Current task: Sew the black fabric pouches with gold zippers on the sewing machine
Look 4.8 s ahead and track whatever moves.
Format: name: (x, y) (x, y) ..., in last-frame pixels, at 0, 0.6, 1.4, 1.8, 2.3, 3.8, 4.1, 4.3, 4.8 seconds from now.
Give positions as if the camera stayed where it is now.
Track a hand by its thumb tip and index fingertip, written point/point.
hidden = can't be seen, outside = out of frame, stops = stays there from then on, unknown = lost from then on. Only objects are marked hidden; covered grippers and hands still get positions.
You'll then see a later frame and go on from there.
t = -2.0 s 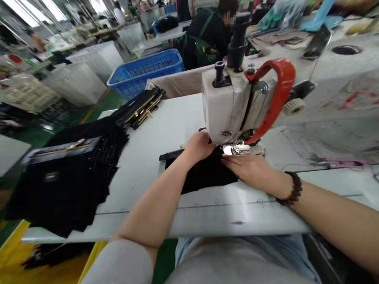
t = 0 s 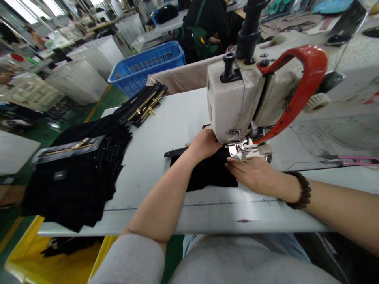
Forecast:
black fabric pouch with gold zipper: (206, 169) (206, 168) (204, 159) (196, 153) (193, 152) (198, 155) stops
right hand: (236, 168)/(227, 167) (235, 170)/(228, 170) (236, 159)/(227, 159) (266, 167)/(257, 163) (239, 170)/(235, 163) (241, 185)/(238, 181) stops

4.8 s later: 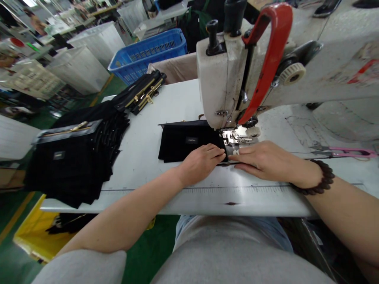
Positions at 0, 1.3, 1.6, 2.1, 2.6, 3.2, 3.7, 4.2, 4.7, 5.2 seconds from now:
black fabric pouch with gold zipper: (191, 142) (187, 126) (187, 125) (188, 162) (216, 183) (210, 180) (205, 167) (206, 173) stops
left hand: (221, 161)/(226, 156) (214, 144)/(220, 140) (215, 140)/(218, 138) (212, 150)/(216, 145) (217, 160)/(221, 146) (215, 162)/(222, 150) (227, 219)/(227, 186) (218, 208)/(231, 199) (227, 217)/(231, 203) (226, 215)/(230, 202)

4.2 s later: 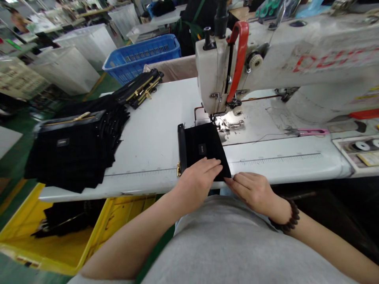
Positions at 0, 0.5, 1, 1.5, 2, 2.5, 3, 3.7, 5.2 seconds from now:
black fabric pouch with gold zipper: (202, 151) (202, 152) (203, 153) (201, 151) (200, 143) (201, 143) (201, 144) (200, 139) (192, 109)
left hand: (212, 175)/(223, 168) (220, 183)/(223, 174) (219, 182)/(223, 173) (215, 183)/(222, 175) (214, 170)/(218, 166) (213, 167)/(219, 162) (213, 171)/(219, 168) (212, 167)/(218, 163) (208, 126)/(210, 127)
right hand: (231, 184)/(227, 183) (233, 186)/(230, 187) (235, 185)/(234, 180) (232, 182)/(232, 186) (230, 175)/(229, 174) (227, 173)/(227, 176) (228, 180)/(227, 176) (227, 174)/(223, 166) (219, 138)/(215, 134)

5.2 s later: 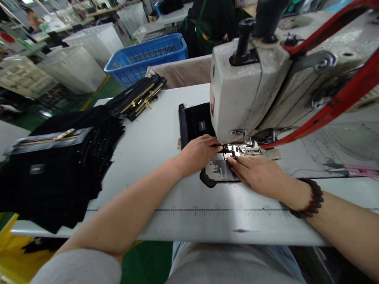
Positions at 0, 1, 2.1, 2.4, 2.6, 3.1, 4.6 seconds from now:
black fabric pouch with gold zipper: (200, 127) (198, 125) (204, 180) (199, 175) (199, 175) (198, 169) (198, 170)
left hand: (219, 151)/(222, 151) (219, 149)/(222, 150) (229, 202)/(228, 169) (238, 196)/(235, 170) (234, 197)/(231, 171) (224, 199)/(230, 172) (228, 199)/(231, 177)
right hand: (233, 168)/(228, 160) (234, 167)/(228, 158) (242, 173)/(229, 166) (249, 184)/(235, 181) (249, 185)/(236, 184) (245, 185)/(241, 186) (250, 193)/(256, 196)

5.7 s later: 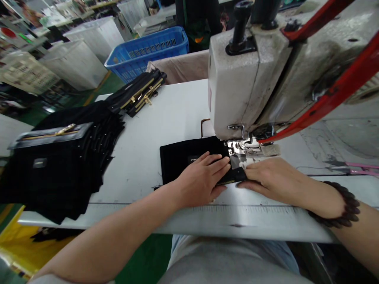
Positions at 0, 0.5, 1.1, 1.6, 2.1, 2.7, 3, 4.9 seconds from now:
black fabric pouch with gold zipper: (195, 161) (195, 154) (195, 154) (195, 154) (194, 147) (195, 138) stops
left hand: (226, 188)/(230, 167) (222, 177)/(227, 164) (224, 178)/(226, 166) (222, 175)/(228, 169) (220, 166)/(227, 160) (218, 157)/(222, 155) (219, 155)/(224, 152) (220, 157)/(221, 155)
right hand: (240, 183)/(247, 184) (239, 173)/(238, 174) (242, 173)/(239, 161) (242, 173)/(242, 176) (242, 165)/(234, 162) (236, 160)/(237, 157) (238, 157)/(240, 141) (238, 157)/(232, 155)

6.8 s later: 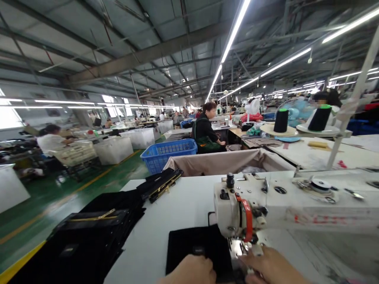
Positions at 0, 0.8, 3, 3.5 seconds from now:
black fabric pouch with gold zipper: (198, 252) outside hidden hidden
left hand: (207, 278)/(209, 280) outside/(176, 253) unknown

